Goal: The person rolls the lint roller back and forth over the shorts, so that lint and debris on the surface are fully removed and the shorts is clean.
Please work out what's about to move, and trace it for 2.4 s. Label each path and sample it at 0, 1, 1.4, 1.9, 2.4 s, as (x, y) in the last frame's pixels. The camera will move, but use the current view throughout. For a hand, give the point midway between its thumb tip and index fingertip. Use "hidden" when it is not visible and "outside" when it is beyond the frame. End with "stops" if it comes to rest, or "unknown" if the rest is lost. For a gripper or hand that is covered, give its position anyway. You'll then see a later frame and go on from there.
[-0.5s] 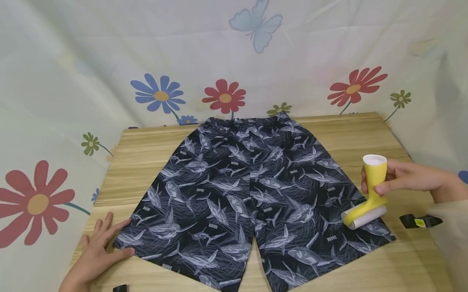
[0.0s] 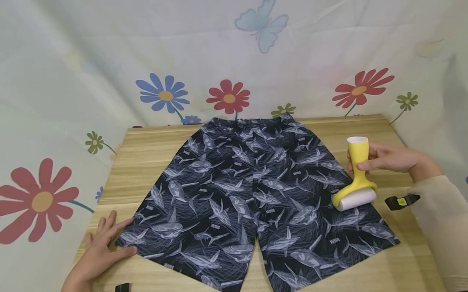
yellow lint roller: (359, 178) (337, 138) (331, 130) (330, 121) hidden
right hand: (346, 166) (327, 126) (321, 121) (323, 118) unknown

